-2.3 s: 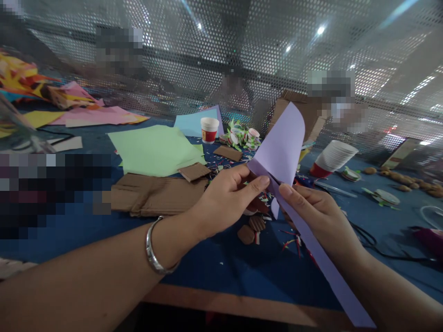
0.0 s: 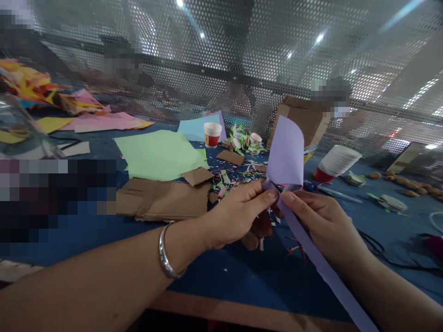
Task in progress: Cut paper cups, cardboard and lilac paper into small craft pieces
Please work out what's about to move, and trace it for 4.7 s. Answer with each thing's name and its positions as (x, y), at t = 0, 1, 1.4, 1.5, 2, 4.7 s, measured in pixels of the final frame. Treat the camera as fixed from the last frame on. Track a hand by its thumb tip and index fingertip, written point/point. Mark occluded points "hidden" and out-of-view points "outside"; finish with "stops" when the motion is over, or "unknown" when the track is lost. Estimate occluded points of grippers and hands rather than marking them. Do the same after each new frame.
lilac paper sheet: (286, 153) (283, 155) (279, 156) (277, 157) (262, 161) (172, 146)
lilac paper strip: (312, 251) (301, 252) (302, 252) (302, 253) (259, 257) (234, 232)
red-handled scissors: (293, 207) (294, 208) (294, 209) (295, 209) (303, 199) (296, 201)
left hand: (282, 190)/(280, 205) (279, 193)/(277, 209) (278, 194)/(275, 212) (277, 194)/(275, 210) (252, 186)/(250, 197) (161, 145)/(158, 137)
right hand: (280, 195)/(279, 218) (282, 194)/(281, 219) (282, 196)/(285, 222) (282, 196)/(284, 221) (300, 184)/(302, 210) (277, 198)/(288, 212)

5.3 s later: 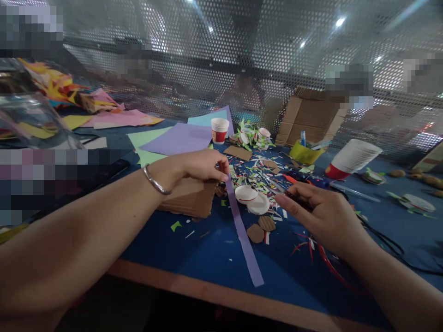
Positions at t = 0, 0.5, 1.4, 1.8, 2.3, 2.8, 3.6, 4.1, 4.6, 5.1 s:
lilac paper strip: (242, 231) (250, 184) (288, 179) (284, 178) (288, 177) (290, 167) (302, 187) (302, 189) (301, 194) (301, 197)
red-handled scissors: (299, 198) (301, 197) (307, 194) (303, 192) (305, 191) (310, 188) (335, 181) (339, 180) stops
left hand: (226, 180)/(225, 177) (241, 132)/(242, 126) (281, 173)/(278, 172) (270, 175)/(270, 170) (285, 191)/(274, 174) (283, 186)/(273, 188) (286, 215)/(278, 214) (284, 220)/(276, 215) (287, 221)/(285, 195) (288, 230)/(289, 222)
right hand: (274, 196)/(290, 209) (280, 199)/(289, 204) (277, 195)/(281, 193) (279, 190)/(282, 194) (282, 190)/(284, 195) (286, 185)/(288, 189) (306, 178)/(314, 189) (306, 181)/(314, 191) (303, 184)/(313, 192) (303, 182)/(318, 195)

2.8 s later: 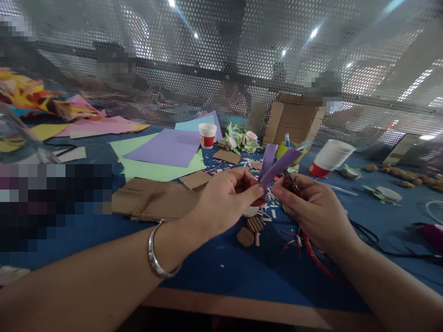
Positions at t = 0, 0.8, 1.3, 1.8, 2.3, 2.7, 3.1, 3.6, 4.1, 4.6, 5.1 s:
lilac paper strip: (273, 171) (285, 188) (285, 191) (285, 196) (285, 199) (281, 206) (270, 210) (274, 210) (273, 210) (254, 201) (257, 201)
red-handled scissors: (293, 189) (313, 181) (316, 180) (319, 182) (318, 181) (306, 188) (297, 197) (295, 198) stops
left hand: (269, 188)/(259, 191) (273, 217)/(266, 216) (271, 222)/(264, 218) (274, 222)/(272, 197) (275, 231)/(276, 223) (288, 224)/(278, 222) (285, 198)/(269, 204) (287, 199)/(270, 202) (283, 197)/(266, 202) (268, 184)/(260, 189) (271, 193)/(263, 199)
right hand: (272, 188)/(274, 190) (288, 180)/(297, 190) (288, 183)/(296, 192) (286, 186)/(296, 192) (285, 184)/(300, 195) (276, 193)/(291, 199) (289, 179)/(284, 203) (289, 177)/(283, 205) (288, 178)/(289, 210) (285, 177)/(288, 207) (285, 179)/(289, 209)

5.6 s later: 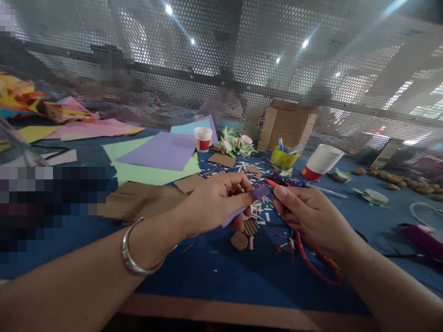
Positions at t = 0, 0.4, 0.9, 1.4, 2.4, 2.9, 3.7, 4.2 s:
lilac paper strip: (247, 203) (253, 192) (252, 193) (258, 203) (251, 181) (251, 197) (252, 210) (250, 210)
left hand: (263, 198)/(252, 202) (253, 194)/(247, 201) (250, 192)/(244, 203) (259, 204)/(257, 208) (259, 180)/(259, 187) (261, 194)/(255, 205) (246, 214)/(262, 219) (240, 212)/(255, 221)
right hand: (274, 186)/(282, 215) (274, 186)/(285, 215) (276, 184)/(287, 213) (259, 208)/(265, 212) (266, 197)/(267, 204) (269, 192)/(268, 208) (272, 192)/(277, 223) (273, 192)/(276, 225)

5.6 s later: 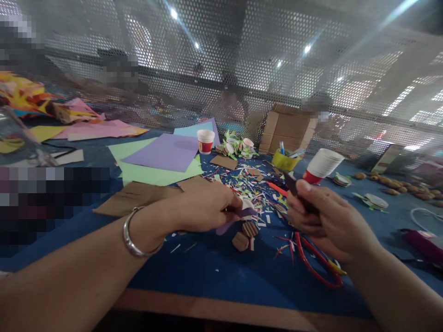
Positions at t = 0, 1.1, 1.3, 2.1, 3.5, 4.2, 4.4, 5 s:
lilac paper strip: (237, 219) (258, 196) (261, 190) (259, 189) (255, 185) stops
red-handled scissors: (302, 200) (285, 204) (282, 204) (285, 204) stops
left hand: (233, 216)/(230, 226) (263, 194)/(256, 197) (261, 196)/(257, 198) (269, 202)/(263, 205) (267, 191)/(259, 193) (263, 186)/(258, 188) stops
right hand: (294, 182)/(300, 214) (273, 192)/(271, 208) (266, 199)/(267, 212) (270, 202)/(275, 218) (268, 201)/(269, 210) (267, 200)/(272, 210) (268, 201)/(271, 210) (271, 200)/(275, 211)

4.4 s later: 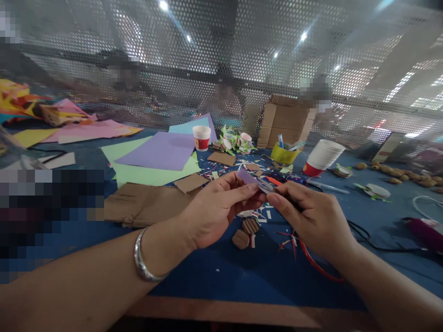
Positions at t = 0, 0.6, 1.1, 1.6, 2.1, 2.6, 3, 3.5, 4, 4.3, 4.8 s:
lilac paper strip: (251, 181) (251, 180) (254, 184) (254, 183) (255, 184) (255, 183) (268, 197) (272, 225) (269, 227) (267, 225) (271, 237)
red-handled scissors: (285, 198) (287, 197) (287, 198) (289, 199) (289, 199) (288, 200) (290, 202) (289, 206) (288, 208) (289, 206) (292, 195)
left hand: (262, 185)/(260, 185) (261, 183)/(257, 186) (264, 187)/(262, 186) (263, 188)/(259, 188) (267, 188)/(261, 190) (268, 188)/(263, 190) (266, 186)/(258, 190) (284, 207)/(266, 209) (271, 216)/(263, 211) (275, 208)/(262, 210) (276, 213)/(262, 215)
right hand: (268, 197)/(272, 206) (271, 196)/(276, 207) (271, 198)/(278, 211) (274, 198)/(278, 211) (274, 196)/(279, 211) (274, 196)/(276, 209) (278, 187)/(281, 204) (267, 197)/(273, 214) (266, 199)/(280, 222) (277, 187)/(284, 211) (264, 201)/(271, 206)

